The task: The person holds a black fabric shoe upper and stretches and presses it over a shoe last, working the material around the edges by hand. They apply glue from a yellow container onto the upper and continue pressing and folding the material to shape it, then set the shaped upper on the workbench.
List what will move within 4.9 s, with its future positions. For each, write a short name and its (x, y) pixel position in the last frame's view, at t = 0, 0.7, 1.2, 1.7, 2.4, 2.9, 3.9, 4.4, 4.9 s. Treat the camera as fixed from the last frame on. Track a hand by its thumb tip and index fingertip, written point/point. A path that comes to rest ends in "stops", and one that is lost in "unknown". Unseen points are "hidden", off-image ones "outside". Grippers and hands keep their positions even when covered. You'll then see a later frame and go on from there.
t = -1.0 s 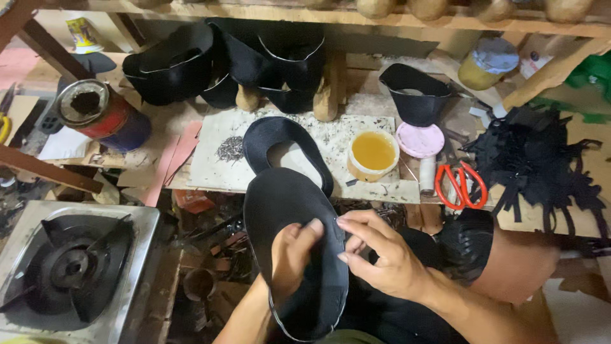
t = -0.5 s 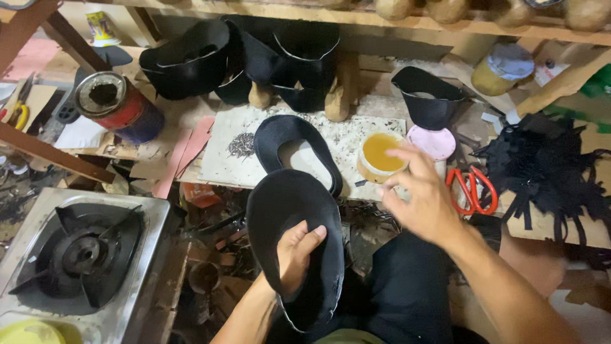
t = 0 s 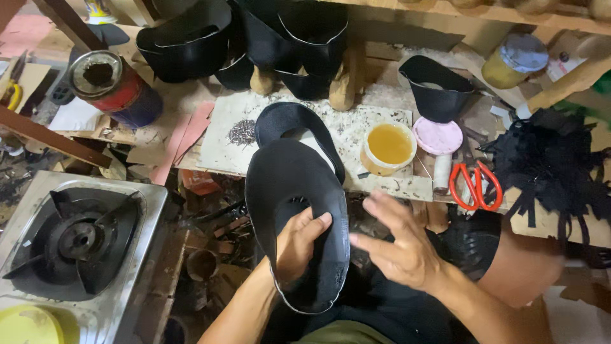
black fabric shoe upper: (297, 220) (255, 220) (342, 174) (408, 65) (379, 83) stops
black fabric shoe upper: (298, 129) (298, 129) (298, 129) (298, 129) (298, 129) (298, 129) (250, 186) (211, 232) (289, 266)
left hand: (327, 216)/(343, 213) (295, 200)/(304, 199) (315, 225)/(325, 215) (317, 245)/(327, 237) (323, 242)/(317, 248) (332, 204)/(326, 187) (299, 223)/(302, 208) (283, 226)/(288, 213) (302, 230)/(310, 217)
right hand: (365, 250)/(350, 243) (352, 269)/(352, 228) (401, 214)/(434, 162) (416, 86)/(455, 50) (395, 162)/(402, 135) (390, 200)/(390, 178) (356, 206)/(359, 171) (324, 187)/(312, 157) (337, 214)/(336, 185)

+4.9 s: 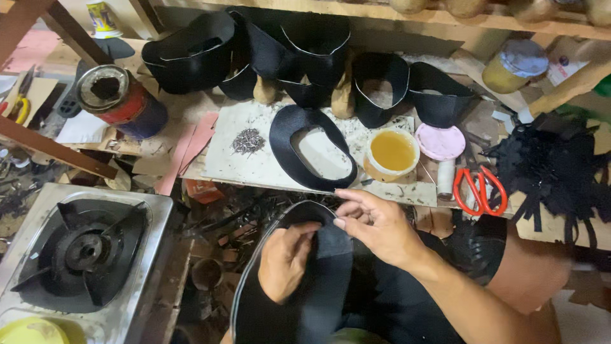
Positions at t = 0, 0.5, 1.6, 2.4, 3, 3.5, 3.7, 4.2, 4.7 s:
black fabric shoe upper: (296, 277) (280, 294) (276, 257) (294, 237) (298, 254) (309, 259) (293, 258) (298, 251) (304, 261)
left hand: (306, 237)/(314, 225) (343, 257)/(335, 256) (309, 253)/(311, 231) (322, 248)/(329, 217) (325, 259)/(337, 223) (311, 244)/(312, 212) (311, 248)/(316, 218) (319, 248)/(331, 214) (321, 251)/(332, 216)
right hand: (341, 222)/(340, 192) (343, 246)/(335, 224) (378, 184)/(387, 159) (375, 242)/(343, 227) (369, 257)/(340, 253) (381, 201)/(372, 181) (387, 183)/(392, 151) (372, 246)/(352, 230) (375, 253)/(350, 241)

